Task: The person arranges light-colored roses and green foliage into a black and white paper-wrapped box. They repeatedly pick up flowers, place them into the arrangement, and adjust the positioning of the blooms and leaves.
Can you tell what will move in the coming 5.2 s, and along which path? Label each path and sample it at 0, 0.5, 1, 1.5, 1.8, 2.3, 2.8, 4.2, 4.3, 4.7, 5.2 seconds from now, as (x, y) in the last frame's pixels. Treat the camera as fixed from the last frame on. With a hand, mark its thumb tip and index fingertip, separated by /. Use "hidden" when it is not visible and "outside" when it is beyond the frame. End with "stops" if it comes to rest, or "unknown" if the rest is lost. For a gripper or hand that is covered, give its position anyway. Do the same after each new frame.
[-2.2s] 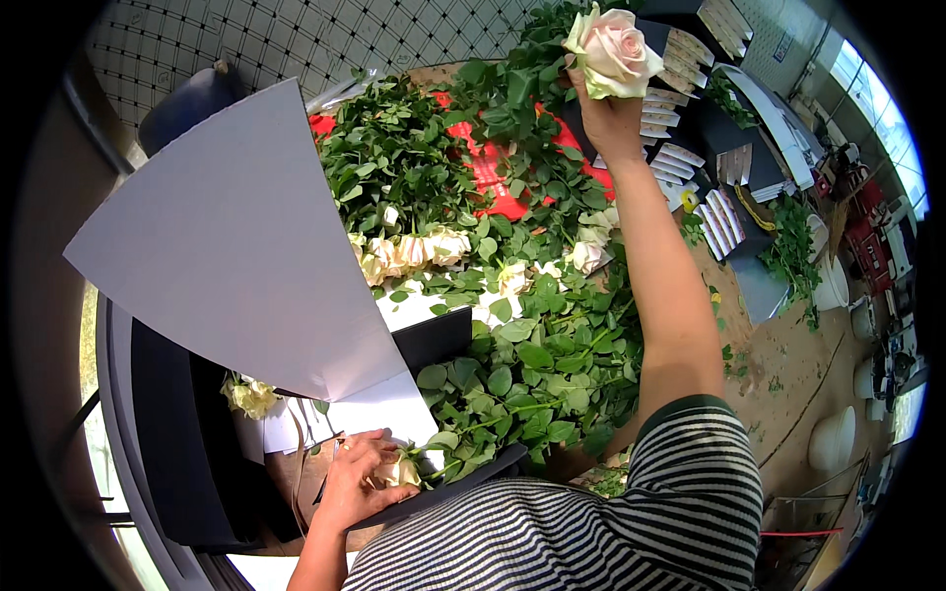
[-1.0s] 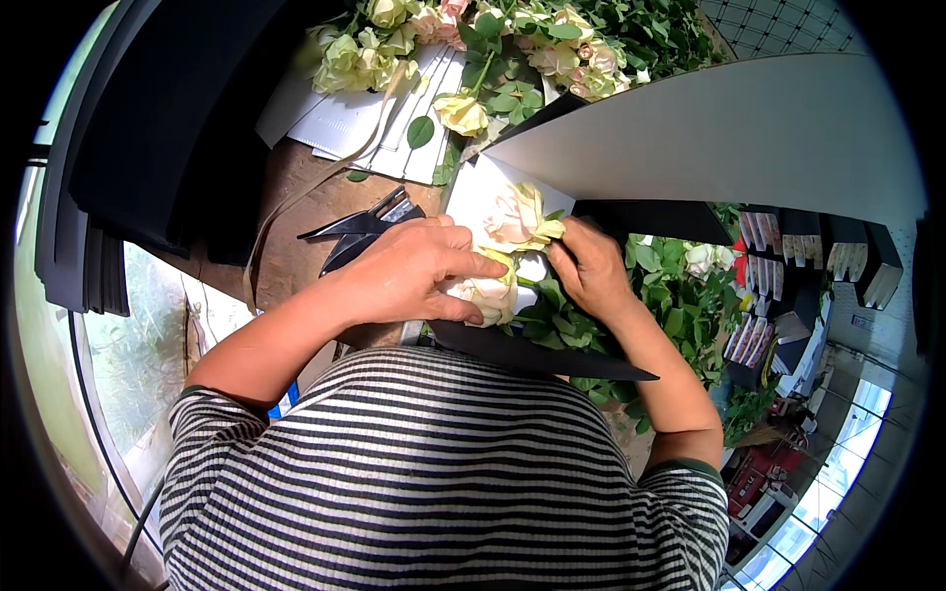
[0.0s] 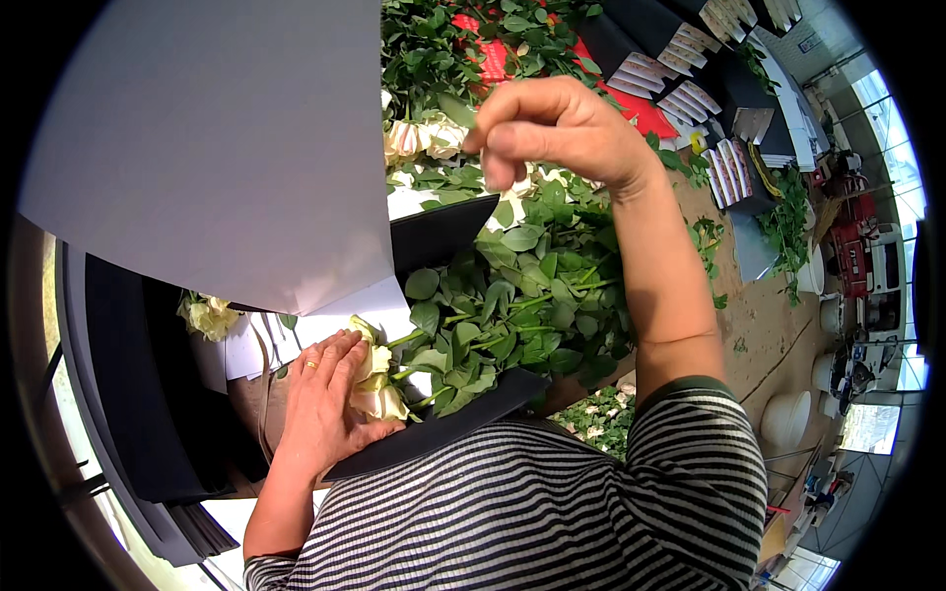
cream rose with peach center: hidden (579, 64) hidden (361, 311) (368, 315) (361, 324) (361, 335) stops
pale pink rose: hidden hidden hidden hidden hidden hidden hidden (568, 147) (559, 149) (544, 86) outside
left hand: (400, 427)/(367, 341) (402, 430)/(367, 345) (397, 421)/(373, 336) (407, 415)/(380, 341) (408, 417)/(385, 338) (391, 422)/(374, 348) (376, 431)/(362, 353) (392, 430)/(358, 358) (391, 429)/(359, 358) (390, 429)/(356, 361) (401, 425)/(365, 353)
right hand: (496, 177)/(472, 176) (561, 75)/(554, 54) unknown

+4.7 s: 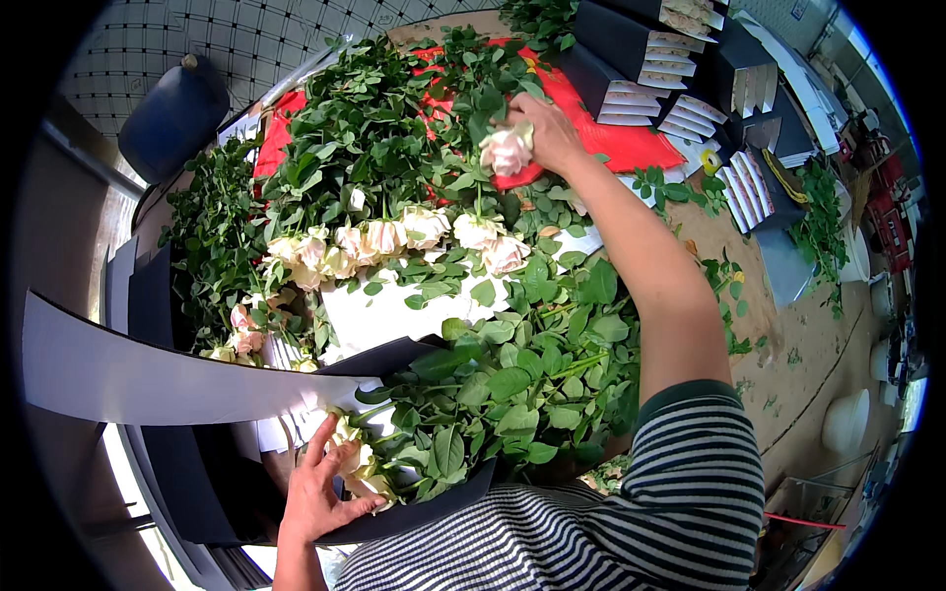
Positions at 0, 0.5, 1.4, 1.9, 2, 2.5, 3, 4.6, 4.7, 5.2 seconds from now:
pale pink rose: (506, 149) outside (355, 384) (371, 383) (373, 384) (368, 386) (370, 389) hidden hidden hidden
white paper divider sheet: (170, 384) (170, 384) (170, 384) (170, 384) (170, 384) (170, 384) (170, 384) (365, 508) (362, 503) (302, 539)
leafy white rose: (579, 227) (579, 227) hidden hidden hidden hidden hidden (599, 220) (605, 220) (570, 232)
left hand: (385, 505)/(353, 449) (397, 501)/(362, 441) (404, 489)/(377, 437) (402, 496)/(374, 443) (404, 497)/(375, 443) (402, 500)/(372, 441) (403, 497)/(375, 440) (391, 510)/(393, 484) (391, 510)/(394, 485) (410, 504)/(405, 481)
right hand: (516, 135)/(506, 126) outside (368, 386)/(336, 378) (384, 379)/(351, 379) (387, 381)/(354, 380) (382, 385)/(351, 380) (385, 393)/(360, 382) (603, 200)/(573, 196) (599, 199)/(575, 197) unknown

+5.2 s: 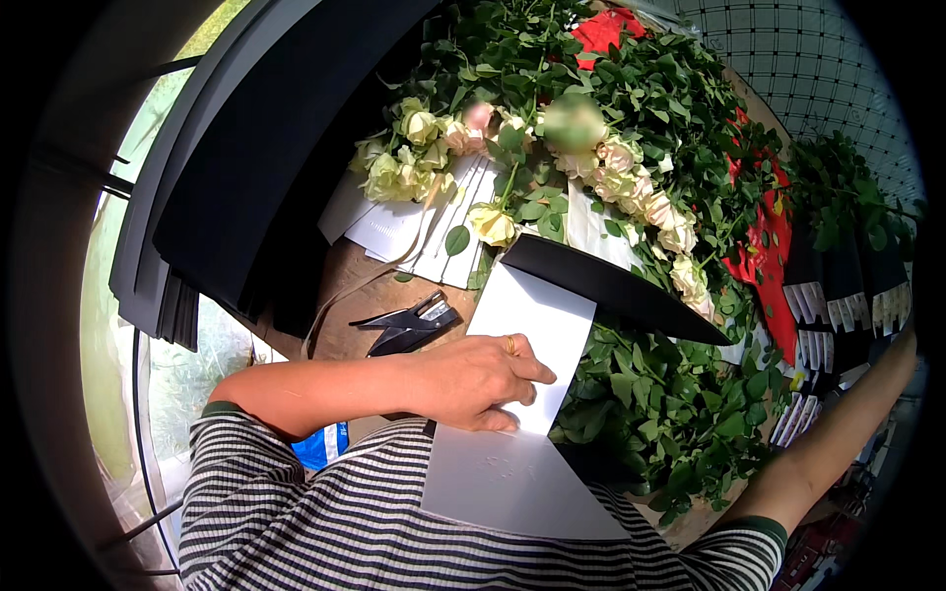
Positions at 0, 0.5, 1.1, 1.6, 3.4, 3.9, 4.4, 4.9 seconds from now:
white paper divider sheet: (500, 439) (492, 427) (488, 416) (535, 372) (489, 436) (502, 433) (497, 426) (490, 413)
leafy white rose: (766, 343) (899, 360) hidden hidden hidden hidden hidden hidden
greenish-white rose: hidden hidden hidden (789, 93) outside (422, 157) stops
peach rose: hidden hidden hidden hidden hidden hidden (494, 138) (666, 157)
left hand: (508, 428)/(521, 403) (523, 404)/(544, 389) (509, 432)/(524, 417) (511, 437)/(523, 421) (528, 440)/(520, 420) (532, 439)/(521, 428) (527, 445)/(526, 426) (520, 447)/(527, 427)

